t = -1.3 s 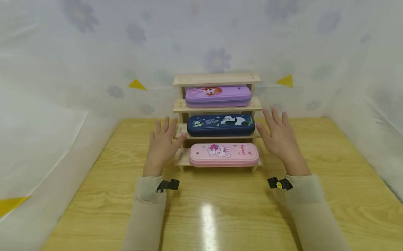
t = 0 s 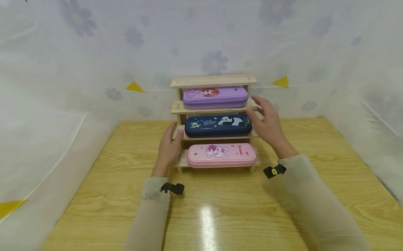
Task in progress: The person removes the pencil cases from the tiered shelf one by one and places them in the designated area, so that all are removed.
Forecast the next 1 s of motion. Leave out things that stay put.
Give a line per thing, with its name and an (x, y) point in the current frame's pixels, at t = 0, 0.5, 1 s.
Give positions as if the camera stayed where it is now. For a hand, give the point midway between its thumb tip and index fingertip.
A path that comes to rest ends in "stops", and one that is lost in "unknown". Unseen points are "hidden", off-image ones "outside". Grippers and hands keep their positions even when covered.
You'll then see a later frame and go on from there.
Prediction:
right hand: (251, 103) (246, 94) (241, 93)

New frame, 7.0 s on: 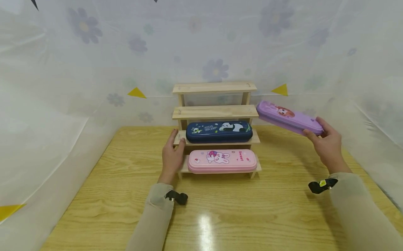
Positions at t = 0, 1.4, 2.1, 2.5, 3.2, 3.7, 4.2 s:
purple pencil case with cartoon girl: (289, 118) (272, 134) (270, 139) stops
right hand: (314, 123) (287, 137) (282, 144) (284, 142) (284, 127) (276, 120) (264, 118)

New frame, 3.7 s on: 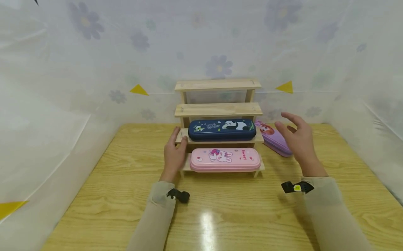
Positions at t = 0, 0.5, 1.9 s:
right hand: (281, 118) (269, 116) (246, 126)

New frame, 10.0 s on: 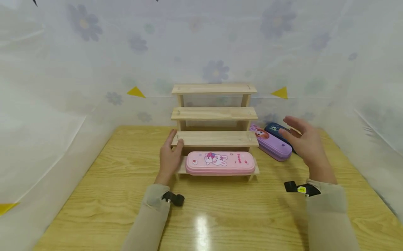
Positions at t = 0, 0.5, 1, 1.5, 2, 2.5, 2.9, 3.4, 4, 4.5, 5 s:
pink bunny pencil case: (220, 162) (220, 162) (220, 162) (220, 162) (220, 162) (220, 162) (220, 162) (221, 163) (228, 166) (235, 167) (244, 167)
right hand: (284, 124) (262, 137) (246, 151) (238, 157) (234, 161) (234, 162) (234, 162) (235, 163) (241, 166) (249, 168) (258, 169)

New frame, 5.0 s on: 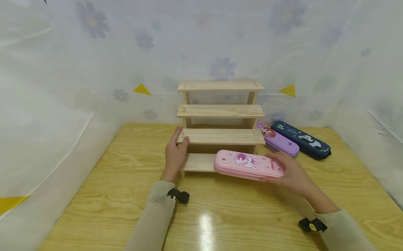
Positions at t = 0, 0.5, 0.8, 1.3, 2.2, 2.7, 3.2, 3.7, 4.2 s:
pink bunny pencil case: (250, 165) (259, 166) (266, 167) (283, 171) (302, 170) (292, 167) (288, 169) stops
right hand: (264, 167) (274, 169) (282, 170) (299, 175) (317, 175) (305, 172) (300, 174) (300, 174) (301, 165)

